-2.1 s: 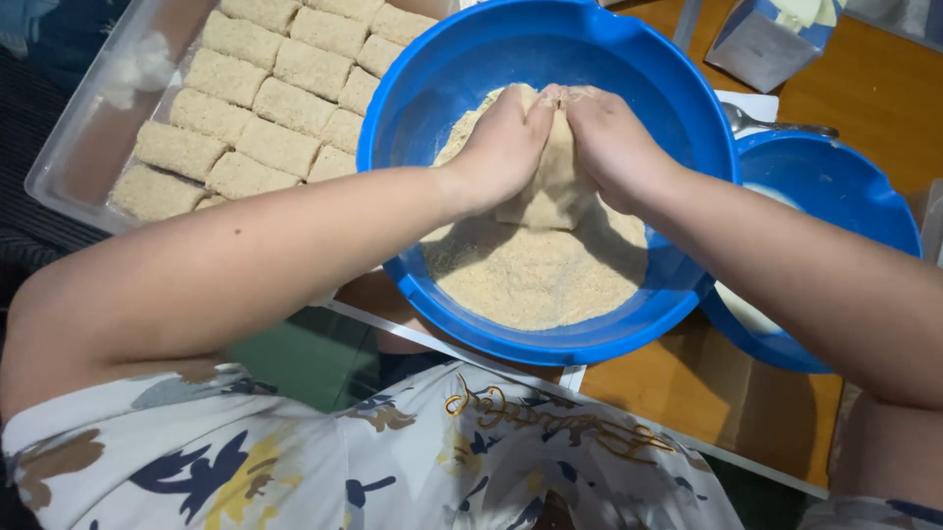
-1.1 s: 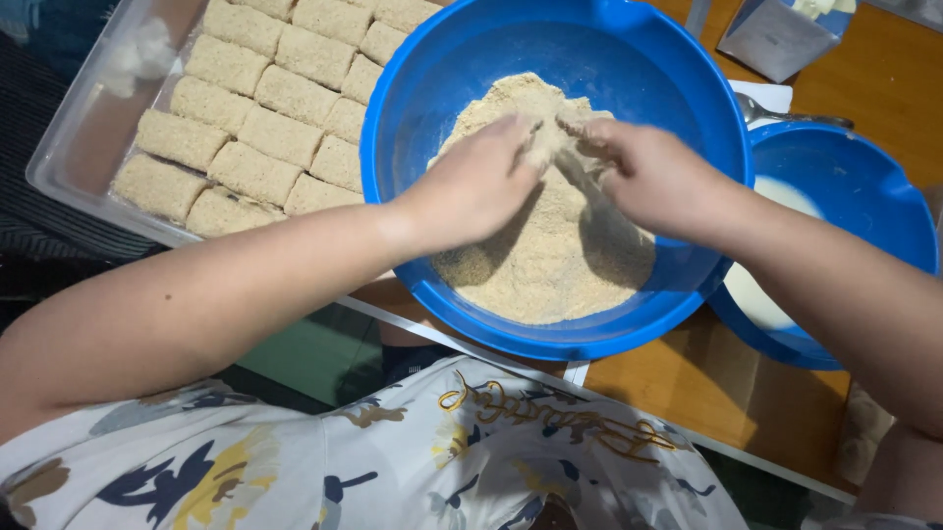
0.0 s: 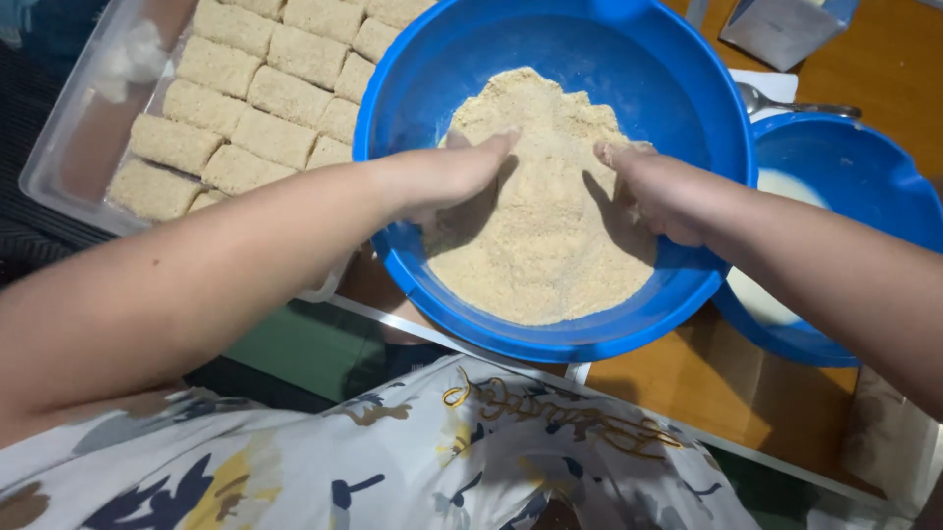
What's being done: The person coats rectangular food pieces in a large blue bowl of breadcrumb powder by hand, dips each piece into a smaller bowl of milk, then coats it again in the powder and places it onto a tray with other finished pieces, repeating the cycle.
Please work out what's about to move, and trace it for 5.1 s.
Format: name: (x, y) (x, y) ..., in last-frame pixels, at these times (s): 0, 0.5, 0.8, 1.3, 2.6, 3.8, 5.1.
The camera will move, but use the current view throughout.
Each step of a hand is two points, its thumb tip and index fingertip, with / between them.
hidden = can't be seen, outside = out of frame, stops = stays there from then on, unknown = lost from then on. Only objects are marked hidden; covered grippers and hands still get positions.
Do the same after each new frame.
breadcrumb-coated rectangular roll: hidden hidden hidden hidden (532, 166) (531, 163) (542, 202)
left hand: (523, 137)/(463, 145) (516, 119)/(500, 152) (530, 126)/(520, 172) (536, 121)/(510, 158) (508, 173)/(499, 138) (488, 178)/(478, 126) (526, 219)/(519, 187)
right hand: (595, 152)/(607, 158) (587, 144)/(573, 152) (573, 148)/(557, 162) (583, 137)/(583, 144) (567, 190)/(559, 142) (559, 162)/(559, 136) (560, 210)/(550, 181)

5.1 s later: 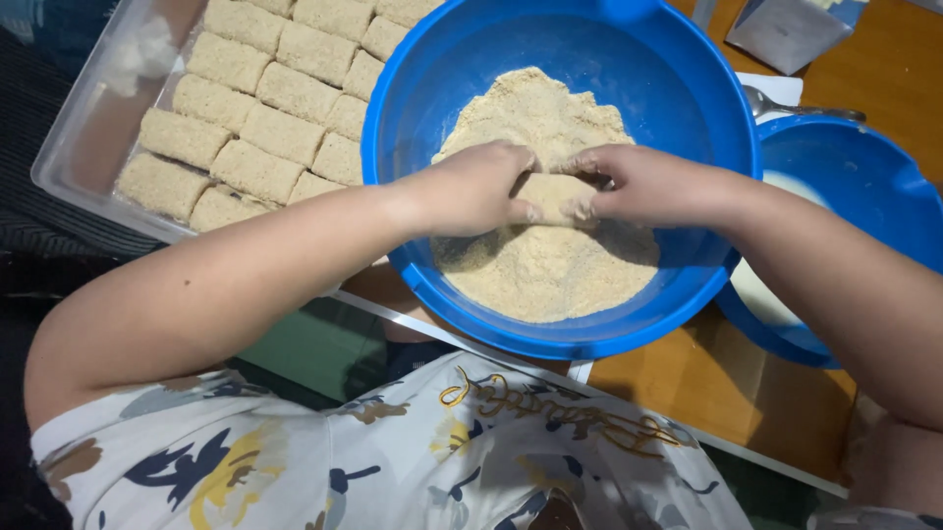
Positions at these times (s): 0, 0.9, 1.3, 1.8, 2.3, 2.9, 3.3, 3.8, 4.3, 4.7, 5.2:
breadcrumb-coated rectangular roll: (554, 199) (562, 150) (562, 175) (566, 175) (558, 189) (568, 168) (562, 182) (559, 213) (556, 205) (563, 164) (565, 167)
left hand: (538, 216)/(531, 183) (543, 182)/(534, 127) (551, 167)/(534, 124) (542, 188)/(526, 78) (534, 208)/(535, 149) (547, 172)/(550, 78) (537, 163)/(542, 70) (516, 188)/(547, 125) (520, 219)/(550, 162) (544, 199)/(560, 143) (533, 182)/(535, 163)
right hand: (573, 207)/(563, 178) (558, 189)/(545, 141) (562, 205)/(537, 141) (569, 200)/(558, 152) (572, 208)/(548, 155) (573, 196)/(558, 137) (577, 197)/(557, 147) (583, 240)/(551, 187) (564, 226)/(571, 192) (570, 211)/(575, 151) (582, 192)/(576, 155)

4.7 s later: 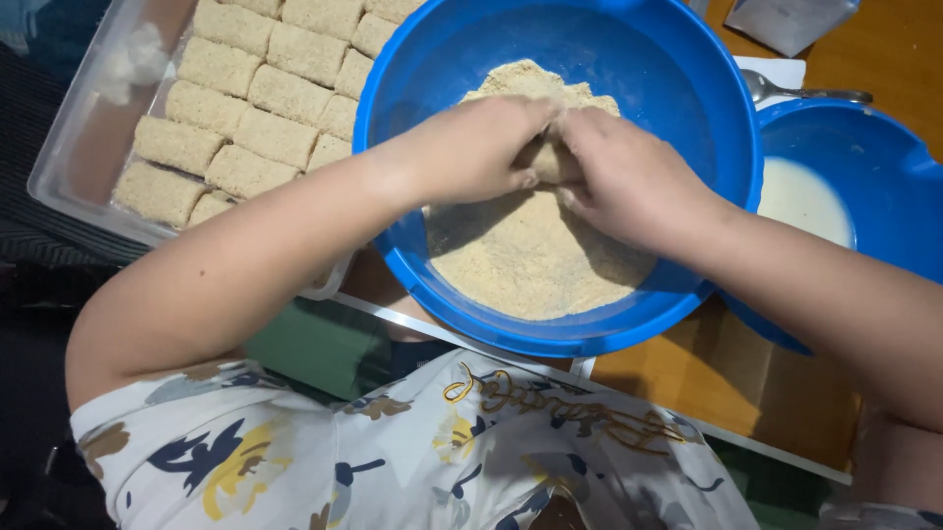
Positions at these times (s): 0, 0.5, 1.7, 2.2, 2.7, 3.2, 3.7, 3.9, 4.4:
left hand: (536, 196)/(548, 140) (524, 179)/(526, 161) (538, 191)/(524, 171) (530, 194)/(519, 165) (536, 192)/(528, 171) (538, 191)/(539, 166) (538, 181)/(533, 164) (531, 178)/(527, 163) (529, 201)/(528, 182)
right hand: (562, 207)/(564, 147) (573, 188)/(565, 151) (565, 201)/(571, 166) (548, 194)/(565, 174) (564, 198)/(571, 168) (592, 157)/(593, 139) (604, 147)/(575, 129) (605, 152)/(585, 138) (564, 207)/(565, 168)

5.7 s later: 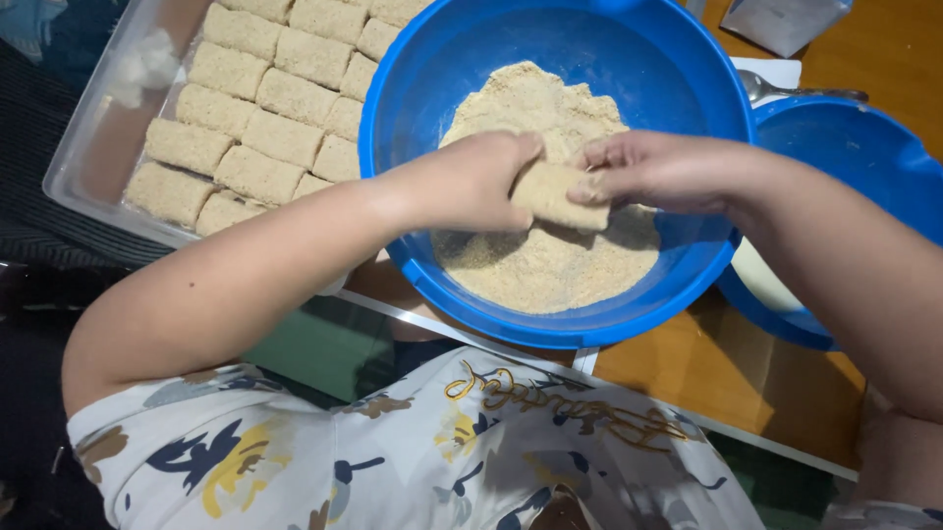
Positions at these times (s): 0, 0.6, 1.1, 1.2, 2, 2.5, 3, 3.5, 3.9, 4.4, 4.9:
breadcrumb-coated rectangular roll: (560, 196) (545, 208) (546, 171) (546, 175) (524, 104) (506, 47) outside outside outside outside outside
left hand: (528, 226)/(537, 169) (520, 230)/(525, 198) (529, 192)/(521, 169) (531, 192)/(517, 174) (540, 220)/(562, 177) (491, 107)/(510, 37) outside outside outside outside outside
right hand: (575, 196)/(555, 192) (564, 236)/(558, 193) (563, 196)/(558, 161) (564, 196)/(558, 164) (562, 206)/(527, 186) (648, 203)/(597, 167) (666, 210)/(637, 159) (649, 194)/(624, 151) (650, 194)/(627, 153) (650, 188)/(626, 151) (675, 179)/(642, 145)

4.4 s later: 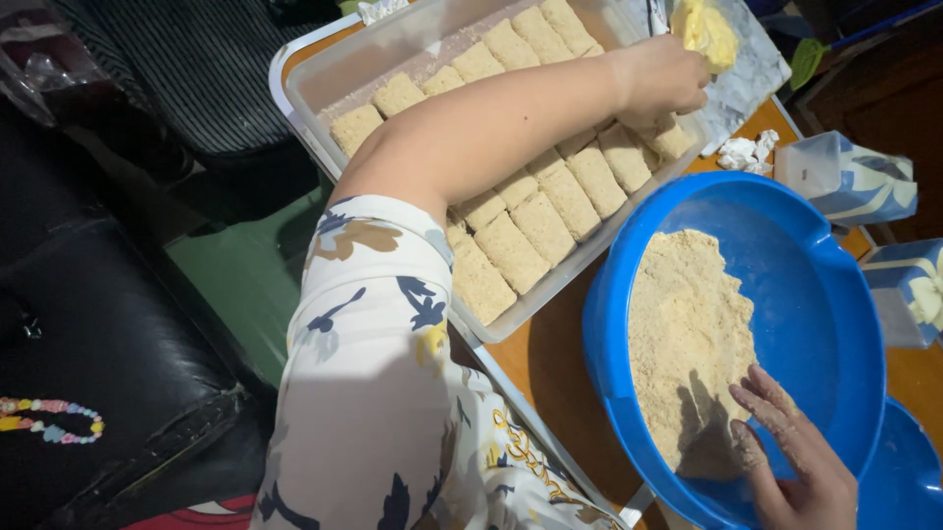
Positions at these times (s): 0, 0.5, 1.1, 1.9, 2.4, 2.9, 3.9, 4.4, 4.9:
breadcrumb-coated rectangular roll: (665, 134) (705, 211) stops
left hand: (650, 131)/(674, 108) (688, 108)/(697, 110) (695, 424)/(714, 396) (643, 417)/(677, 383) (605, 419)/(635, 383) (608, 423)/(636, 385) (648, 454)/(681, 413) (626, 453)/(649, 408) (618, 453)/(644, 407)
right hand: (737, 433)/(739, 395) (771, 445)/(768, 405) (724, 430)/(731, 387) outside outside outside outside outside/(810, 529) outside/(845, 525)

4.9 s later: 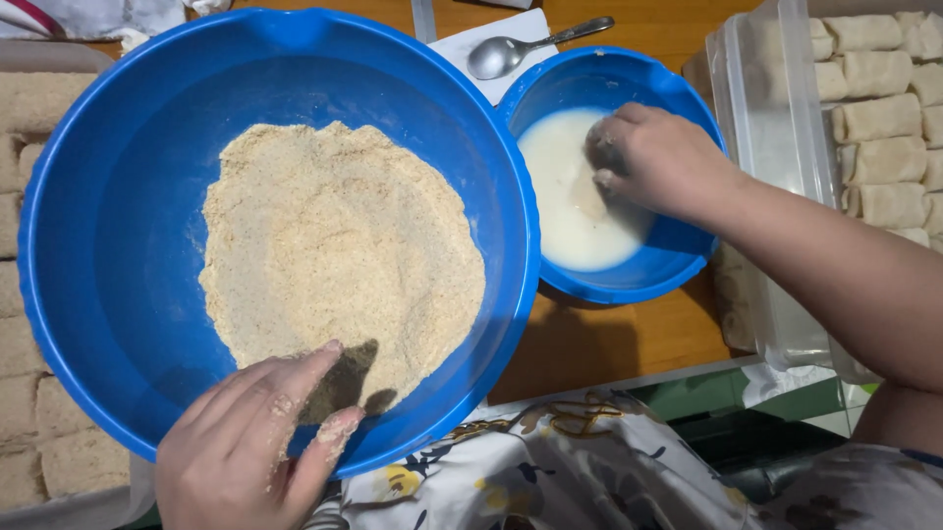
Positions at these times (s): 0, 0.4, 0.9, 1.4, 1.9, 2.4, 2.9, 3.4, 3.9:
pale uncoated rectangular roll: (595, 191) (596, 199) (598, 202) (583, 180) (582, 185) (584, 199) (582, 204) (574, 195) (555, 209)
right hand: (605, 180)/(599, 138) (628, 179)/(587, 161) (615, 204)/(584, 180) (593, 196)/(582, 158) (597, 202)/(580, 150) (599, 218)/(588, 177) (599, 217)/(574, 181) (583, 217)/(566, 170) (568, 221)/(544, 177)

